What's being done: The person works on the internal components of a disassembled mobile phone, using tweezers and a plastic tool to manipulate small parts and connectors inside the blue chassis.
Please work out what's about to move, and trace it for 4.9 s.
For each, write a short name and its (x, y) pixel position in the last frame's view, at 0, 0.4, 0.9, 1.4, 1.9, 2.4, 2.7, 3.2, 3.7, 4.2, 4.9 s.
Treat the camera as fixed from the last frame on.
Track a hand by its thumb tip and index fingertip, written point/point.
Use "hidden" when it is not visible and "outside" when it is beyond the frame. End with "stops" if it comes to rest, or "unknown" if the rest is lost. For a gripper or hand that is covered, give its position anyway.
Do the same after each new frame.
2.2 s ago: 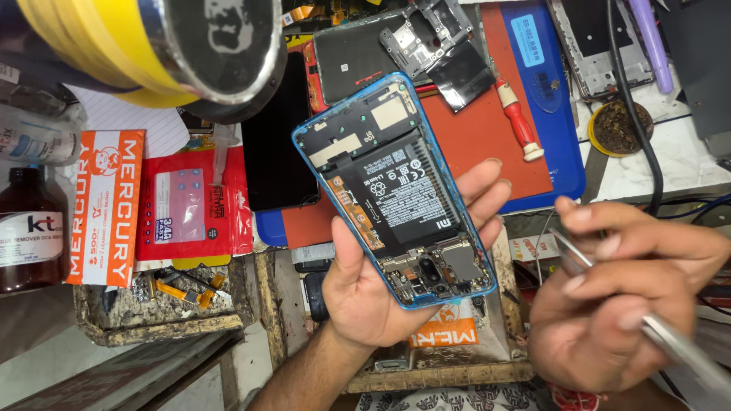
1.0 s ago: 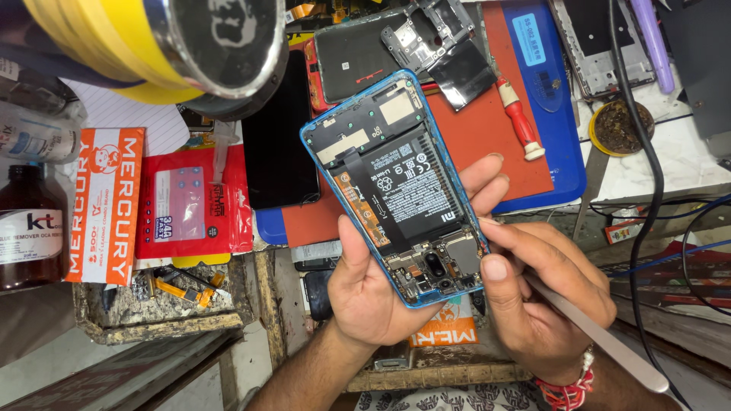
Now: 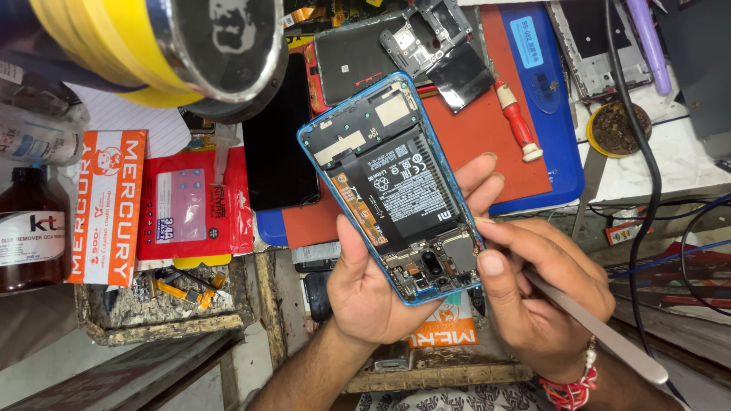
metal tweezers: (580, 315) (592, 323) (588, 322) (598, 330) (600, 329) (599, 328) (595, 339) (585, 346) (584, 349) (583, 352) (598, 347)
left hand: (336, 217)/(448, 159) (332, 218)/(438, 154) (332, 218)/(435, 152) (332, 216)/(443, 154) (335, 211)/(445, 153) (337, 212)/(444, 155) (335, 210)/(447, 158) (339, 203)/(449, 162) stops
right hand: (486, 247)/(491, 220) (481, 247)/(493, 228) (479, 249)/(494, 227) (477, 272)/(513, 220) (477, 273)/(512, 221) (476, 275)/(511, 221) (471, 283)/(511, 225) (471, 302)/(512, 236) (470, 306)/(513, 238) (467, 307)/(506, 241) (466, 287)/(501, 229)

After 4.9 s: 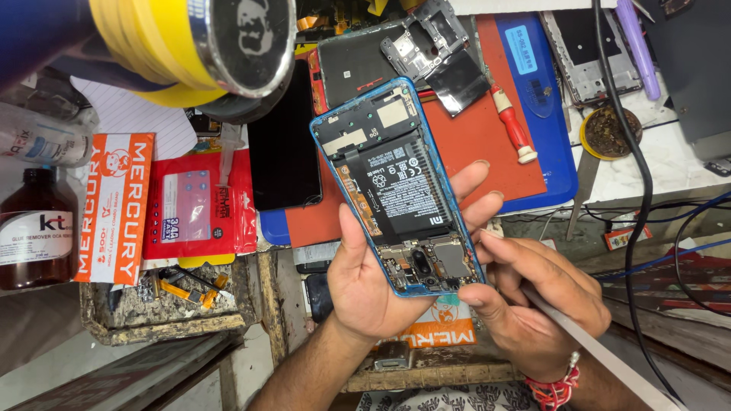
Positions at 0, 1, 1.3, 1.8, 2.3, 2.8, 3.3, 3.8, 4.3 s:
metal tweezers: (587, 341) (588, 341) (587, 341) (586, 339) (591, 318) (586, 299) (585, 296) stops
right hand: (462, 286)/(495, 230) (463, 289)/(497, 230) (460, 292)/(497, 232) (463, 288)/(499, 229) (468, 270)/(499, 217) (467, 263)/(494, 212) stops

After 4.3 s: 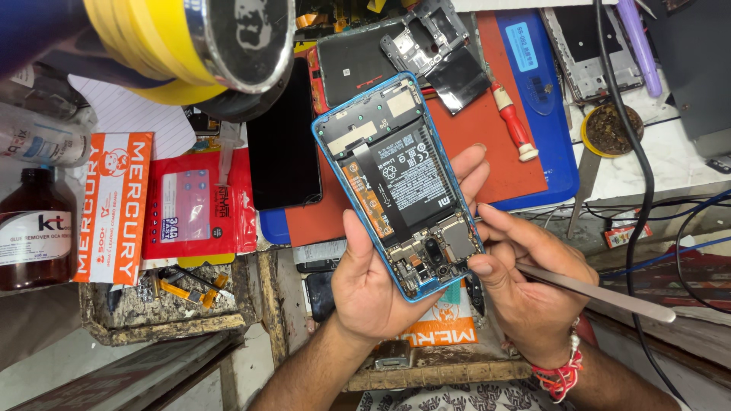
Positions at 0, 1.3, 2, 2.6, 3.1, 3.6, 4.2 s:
metal tweezers: (583, 288) (590, 309) (589, 310) (588, 318) stops
right hand: (470, 255)/(494, 206) (468, 272)/(500, 215) (467, 273)/(500, 216) (462, 279)/(496, 216) stops

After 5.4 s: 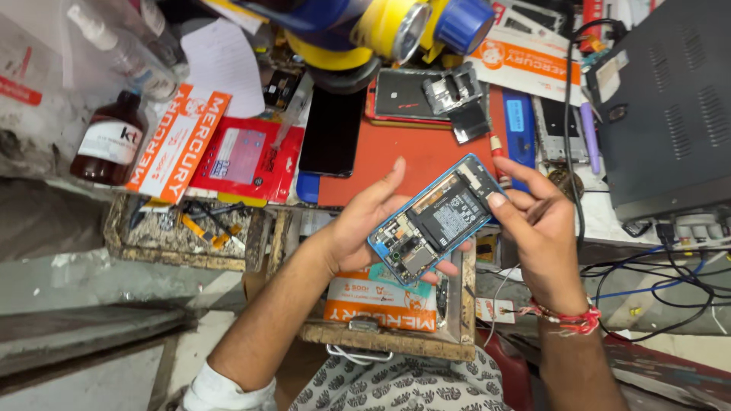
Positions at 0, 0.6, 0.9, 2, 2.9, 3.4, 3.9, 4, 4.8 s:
opened blue phone chassis: (437, 218) (451, 187) (450, 182) (447, 178) (444, 170) stops
metal tweezers: hidden (546, 182) (525, 177) (418, 249) (544, 139) (530, 146) (517, 153) stops
left hand: (393, 159)/(463, 211) (415, 233)/(380, 160) (409, 219)/(386, 152) (411, 215)/(392, 158) (416, 204)/(398, 176) (412, 205)/(395, 182) (404, 207)/(395, 169) (403, 207)/(394, 165) (401, 208)/(391, 160)
right hand: (494, 198)/(497, 160) (504, 192)/(511, 159) (501, 192)/(516, 160) (415, 254)/(421, 204) (544, 166)/(557, 116) (510, 150)/(503, 129) (416, 205)/(416, 196) stops

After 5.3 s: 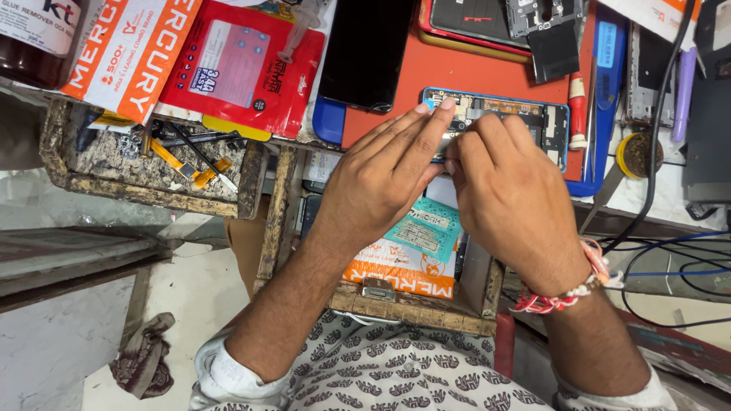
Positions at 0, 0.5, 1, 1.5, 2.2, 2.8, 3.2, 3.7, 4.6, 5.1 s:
left hand: (438, 170)/(446, 106) (442, 169)/(445, 113) (444, 173)/(447, 160) (437, 172)/(444, 159) (443, 174)/(443, 123) (443, 177)/(439, 127) (444, 176)/(440, 126) (435, 172)/(439, 121) (433, 172)/(438, 121) (439, 172)/(441, 144)
right hand: (459, 169)/(463, 156) (479, 172)/(487, 169) (595, 143)/(607, 151) (595, 143)/(611, 143) (461, 164)/(470, 153) (456, 161)/(474, 144) (455, 168)/(470, 149) (457, 166)/(463, 170) (462, 168)/(464, 162) (490, 155)/(514, 148)

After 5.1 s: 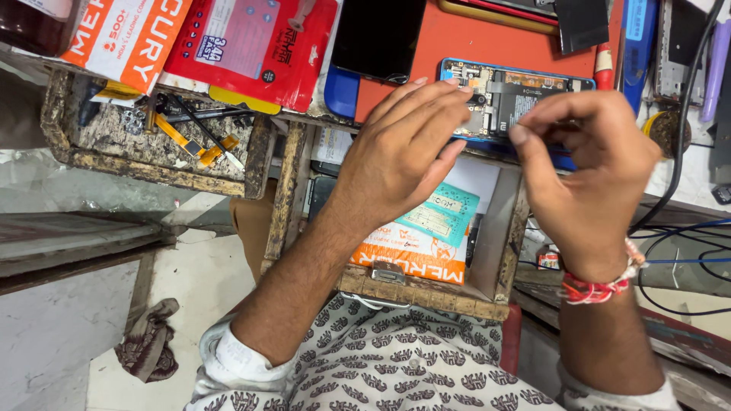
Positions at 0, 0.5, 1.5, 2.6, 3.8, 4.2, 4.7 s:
metal tweezers: (623, 92) (623, 92) (623, 92) (695, 119) (615, 163) (607, 172) (557, 181)
left hand: (458, 145)/(463, 113) (460, 146)/(460, 132) (459, 145)/(467, 135) (464, 140)/(457, 128) (469, 145)/(465, 127) (467, 139)/(458, 132) (464, 133)/(457, 125)
right hand: (515, 124)/(543, 115) (492, 149)/(503, 141) (638, 122)/(647, 118) (661, 148)/(686, 115) (541, 136)/(597, 141) (539, 146)/(585, 152) (502, 156)/(552, 156)

